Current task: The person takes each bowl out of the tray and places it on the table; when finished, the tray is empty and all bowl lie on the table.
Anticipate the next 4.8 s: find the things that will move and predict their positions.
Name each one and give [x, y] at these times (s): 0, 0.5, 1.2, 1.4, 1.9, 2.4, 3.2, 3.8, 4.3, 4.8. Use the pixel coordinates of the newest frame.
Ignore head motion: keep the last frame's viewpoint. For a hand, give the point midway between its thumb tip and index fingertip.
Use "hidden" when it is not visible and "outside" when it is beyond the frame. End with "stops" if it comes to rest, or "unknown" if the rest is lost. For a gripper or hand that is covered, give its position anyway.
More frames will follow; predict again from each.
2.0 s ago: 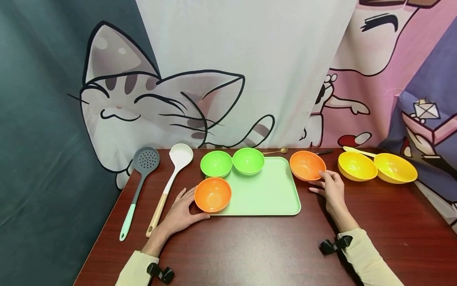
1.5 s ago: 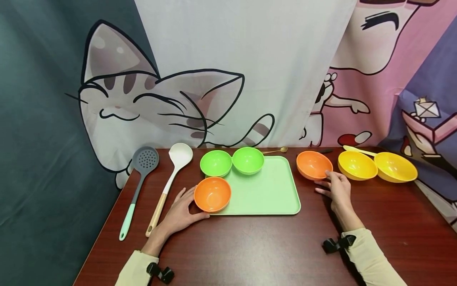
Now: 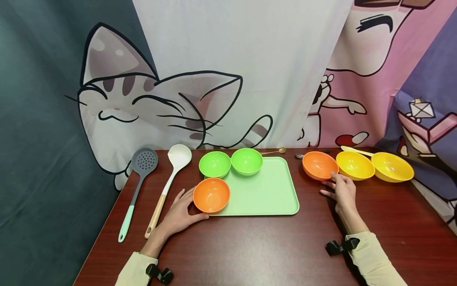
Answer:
right hand: [335, 172] [339, 174] [341, 181] [338, 182] [324, 183] [310, 185] [276, 190] [256, 190] [237, 187] [224, 188]

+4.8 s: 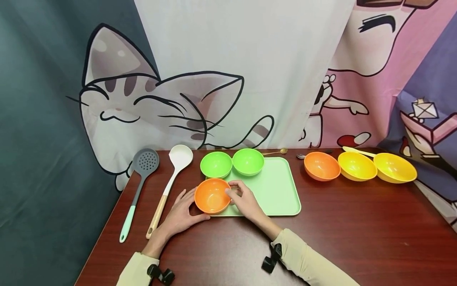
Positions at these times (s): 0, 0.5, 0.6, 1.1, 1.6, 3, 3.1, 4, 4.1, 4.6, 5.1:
orange bowl: [213, 196] [213, 197] [214, 198] [217, 201] [222, 200] [267, 193] [269, 193] [298, 197] [302, 197] [318, 199] [340, 201]
right hand: [225, 188] [225, 191] [226, 191] [229, 192] [233, 191] [279, 185] [282, 185] [310, 186] [313, 187] [331, 190] [355, 193]

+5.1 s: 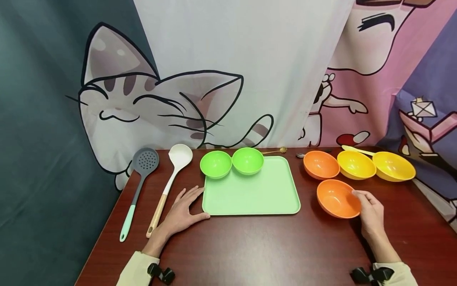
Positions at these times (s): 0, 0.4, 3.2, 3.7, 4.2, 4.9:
orange bowl: [339, 199] [359, 198] hidden [419, 199] stops
right hand: [354, 191] [378, 194] unknown

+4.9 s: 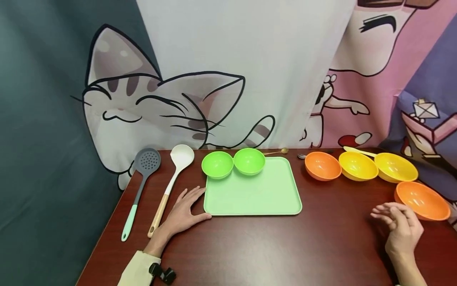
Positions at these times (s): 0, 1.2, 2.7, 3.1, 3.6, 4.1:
right hand: [392, 205] [316, 188] [277, 162] [265, 160] [262, 161] [265, 164]

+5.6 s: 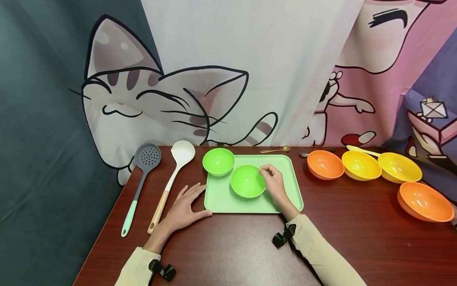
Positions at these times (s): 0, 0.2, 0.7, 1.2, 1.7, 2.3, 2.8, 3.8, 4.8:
green bowl: [248, 182] [248, 185] [247, 192] [262, 192] [275, 193] [297, 196] [313, 198] [351, 200] [378, 198]
right hand: [259, 171] [258, 174] [257, 179] [273, 182] [286, 181] [309, 185] [324, 188] [372, 201] [399, 209]

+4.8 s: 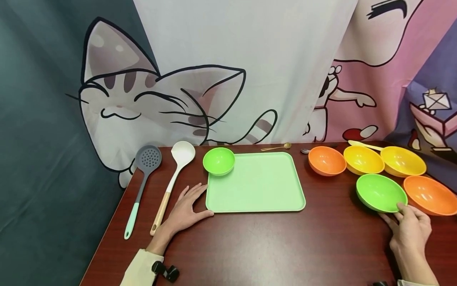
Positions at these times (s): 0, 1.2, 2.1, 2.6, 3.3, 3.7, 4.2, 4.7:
right hand: [402, 204] [411, 205] [416, 207] [422, 211] [384, 209] [363, 203] [340, 196] [318, 192]

